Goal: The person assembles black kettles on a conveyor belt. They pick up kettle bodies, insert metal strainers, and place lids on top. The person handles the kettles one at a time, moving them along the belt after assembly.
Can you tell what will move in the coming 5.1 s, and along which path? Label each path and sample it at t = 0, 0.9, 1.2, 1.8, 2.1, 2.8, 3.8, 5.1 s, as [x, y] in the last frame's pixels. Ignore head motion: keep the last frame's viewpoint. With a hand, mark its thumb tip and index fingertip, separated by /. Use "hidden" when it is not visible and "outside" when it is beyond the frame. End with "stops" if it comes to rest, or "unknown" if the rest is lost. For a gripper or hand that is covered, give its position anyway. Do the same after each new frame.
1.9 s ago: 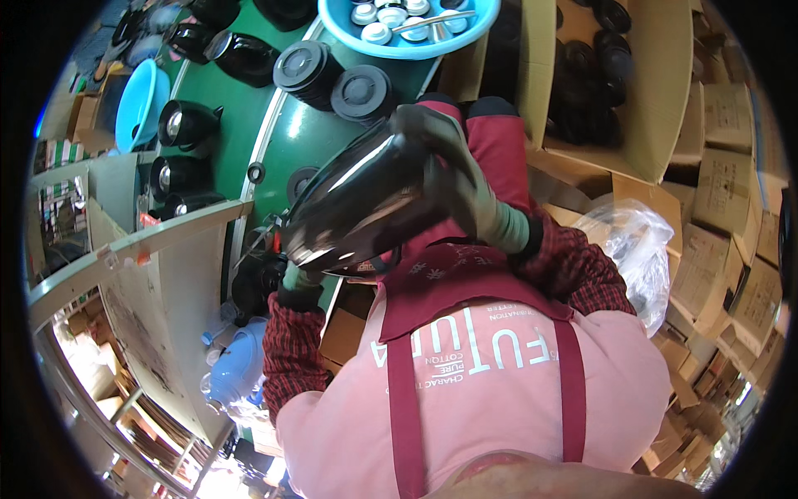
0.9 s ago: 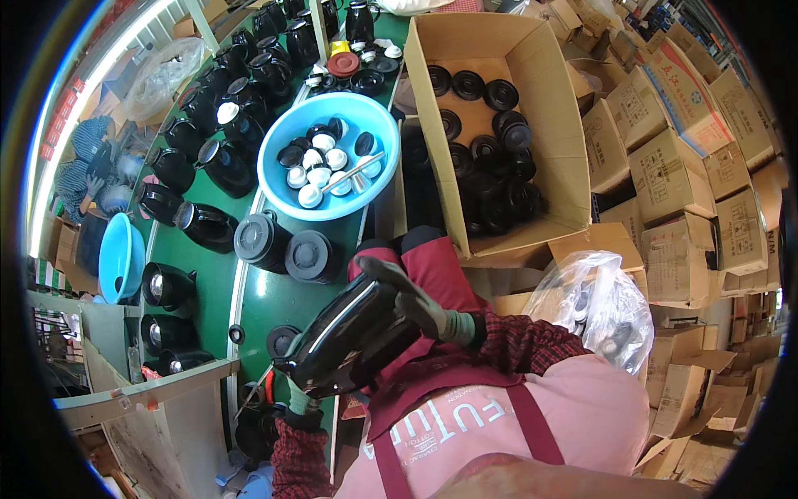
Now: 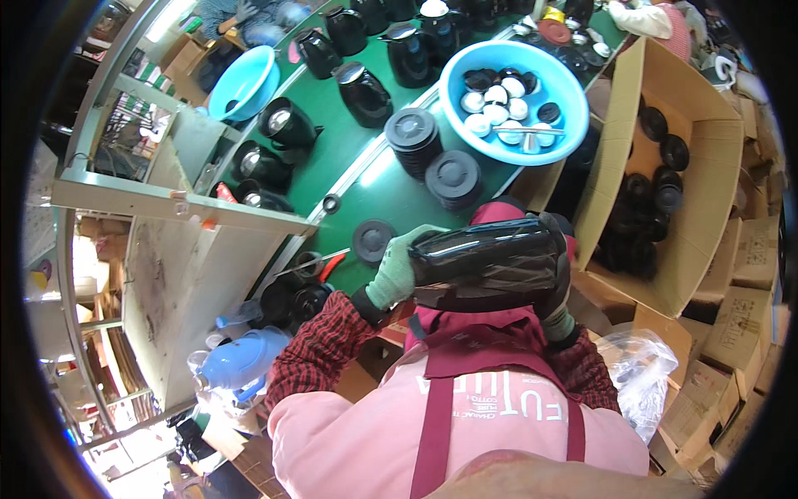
black kettle: [484, 263] [522, 264] [520, 268] [520, 268] [525, 269] [529, 277] [543, 258] [520, 274]
metal T-handle wrench: [530, 136] [530, 136] [530, 136] [530, 136] [530, 136] [530, 136] [530, 136] [531, 245]
left hand: [439, 256]/[447, 235] [522, 315]/[514, 272] [522, 311]/[513, 279] [515, 310]/[489, 235] [517, 317]/[512, 249] [519, 327]/[523, 292] [490, 306]/[490, 249] [519, 232]/[529, 219]
right hand: [562, 253]/[541, 219] [546, 263]/[532, 233] [561, 258]/[533, 236] [547, 259]/[523, 243] [553, 260]/[536, 237] [542, 279]/[532, 247] [564, 251]/[558, 217] [537, 264]/[541, 232]

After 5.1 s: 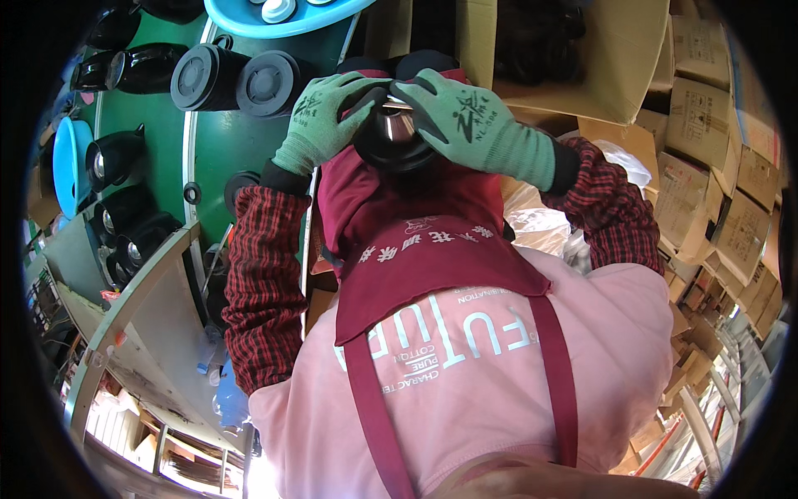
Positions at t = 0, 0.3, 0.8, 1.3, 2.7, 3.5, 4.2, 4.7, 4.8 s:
black kettle: [397, 147] [397, 147] [397, 147] [397, 147] [399, 151] [269, 168] [261, 161] stops
metal T-handle wrench: [397, 116] [398, 117] [390, 120] [352, 147] hidden outside stops
left hand: [375, 106]/[382, 82] [367, 111]/[374, 92] [386, 61]/[366, 23] [365, 130]/[362, 130] [411, 195]/[397, 131] [269, 192]/[250, 186] [298, 178]/[231, 176] [306, 185]/[254, 170] [295, 195]/[232, 190]
right hand: [419, 130]/[405, 90] [424, 92]/[396, 72] [374, 79]/[366, 55] [309, 104]/[319, 94] outside [314, 175]/[306, 139] outside [330, 39]/[308, 13] [331, 27]/[314, 5]

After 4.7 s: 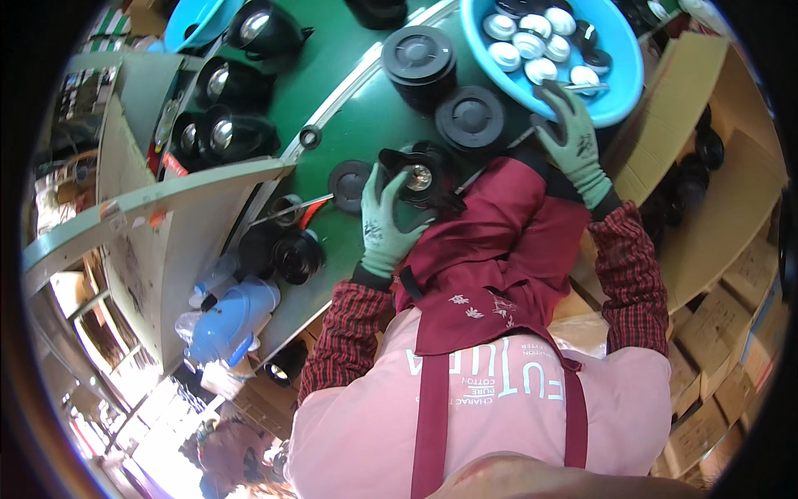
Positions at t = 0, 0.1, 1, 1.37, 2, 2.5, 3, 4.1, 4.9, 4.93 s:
black kettle: [421, 176] [419, 174] [419, 174] [408, 188] [428, 167] [424, 171] [323, 58] [335, 23] stops
black and white kettle lid: [541, 71] [541, 71] [442, 162] [411, 201] [420, 174] [416, 174] [287, 52] outside stops
left hand: [430, 218]/[402, 173] [418, 220]/[374, 175] [428, 230]/[363, 183] [435, 216]/[393, 165] [426, 206]/[425, 133] [413, 200]/[428, 140] [307, 76]/[303, 14] outside [325, 6]/outside [315, 17]/[256, 12]
right hand: [535, 122]/[538, 89] [541, 113]/[545, 86] [455, 180]/[446, 136] [431, 194]/[420, 166] [453, 214]/[459, 189] [433, 215]/[442, 194] [412, 214]/[415, 184] [466, 215]/[461, 202] stops

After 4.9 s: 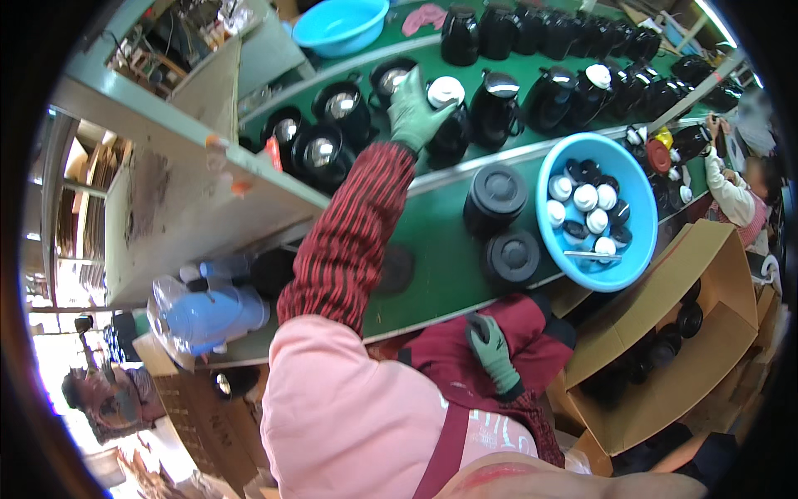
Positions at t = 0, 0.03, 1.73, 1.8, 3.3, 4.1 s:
black kettle: [323, 156] [323, 156] [445, 352] [443, 349] [434, 337] [461, 350]
round black kettle base cap: hidden hidden [524, 381] [525, 379] [509, 359] [529, 375]
left hand: [453, 106]/[416, 67] [440, 110]/[402, 73] [395, 359]/[412, 333] [390, 351]/[405, 324] [428, 364]/[453, 351] [433, 331]/[448, 308]
right hand: [468, 331]/[470, 317] [468, 330]/[470, 317] [504, 392]/[514, 348] [499, 391]/[513, 349] [483, 389]/[527, 326] [539, 347]/[509, 330]

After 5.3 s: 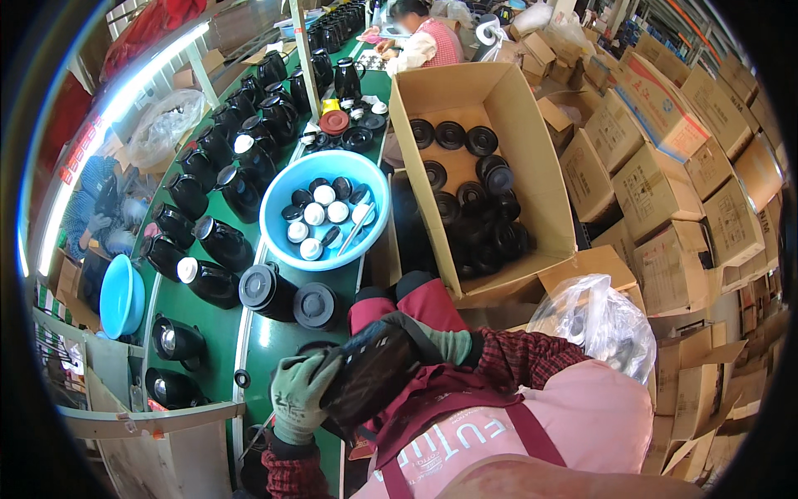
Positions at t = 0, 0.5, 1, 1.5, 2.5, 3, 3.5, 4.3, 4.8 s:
black kettle: [368, 372] [366, 360] [381, 365] [407, 362] [408, 367] [420, 356] [405, 331] [408, 348] [408, 348]
metal T-handle wrench: [357, 230] [357, 230] [357, 230] [357, 230] [357, 230] [357, 230] [357, 230] [370, 257] [396, 321]
round black kettle base cap: [411, 339] [415, 321] [432, 339] hidden hidden hidden [403, 322] [403, 334] [403, 334]
left hand: [338, 383]/[335, 359] [327, 379]/[313, 355] [344, 369]/[339, 336] [423, 395]/[393, 369] [438, 397]/[363, 341] [432, 399]/[411, 372] [412, 373]/[384, 336] [355, 316]/[335, 284] [383, 322]/[380, 311]
right hand: [389, 327]/[371, 324] [388, 300]/[364, 300] [408, 315]/[382, 315] [421, 367]/[415, 318] [420, 356]/[401, 338] [439, 353]/[433, 312] [398, 326]/[384, 309] [389, 248]/[381, 233] [404, 323]/[398, 307]

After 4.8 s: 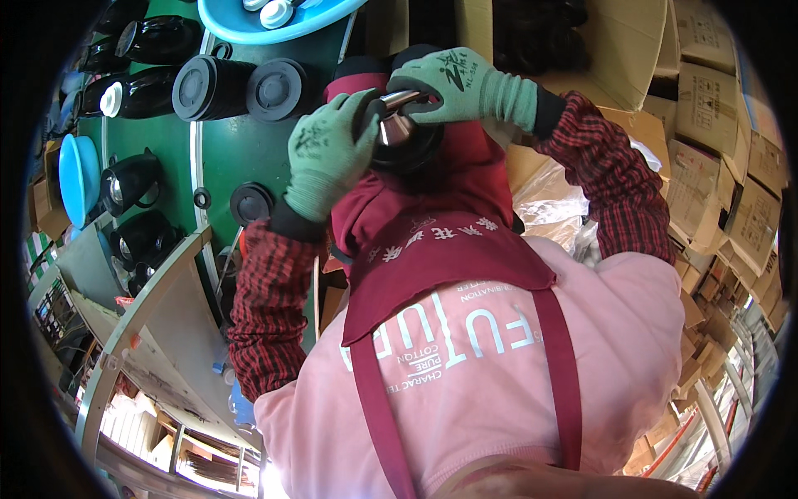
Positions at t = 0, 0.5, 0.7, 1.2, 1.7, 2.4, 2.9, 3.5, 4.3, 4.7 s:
black kettle: [405, 145] [405, 145] [405, 145] [405, 145] [405, 145] [405, 145] [297, 226] [287, 205] [265, 192] [265, 192]
metal T-handle wrench: [394, 117] [399, 112] [395, 123] [382, 138] [361, 140] [383, 72] [299, 136] [268, 137] stops
black and white kettle lid: hidden hidden hidden hidden hidden hidden hidden hidden outside [283, 99]
round black kettle base cap: [404, 135] [404, 135] [404, 135] [404, 135] [404, 135] [404, 135] [353, 198] hidden hidden hidden
left hand: [374, 116]/[372, 97] [379, 127]/[372, 100] [376, 125]/[378, 96] [338, 61]/[325, 53] [355, 141]/[344, 118] [351, 127]/[311, 80] [312, 265]/[266, 259] [314, 216]/[290, 194] [272, 216]/[271, 212] [274, 240]/[231, 220]
right hand: [405, 119]/[399, 93] [418, 56]/[392, 53] [431, 94]/[412, 87] [358, 90]/[346, 65] [325, 109]/[330, 98] [410, 74]/[413, 53] [321, 125]/[311, 115] [324, 198]/[303, 175] outside [317, 109]/[303, 106]

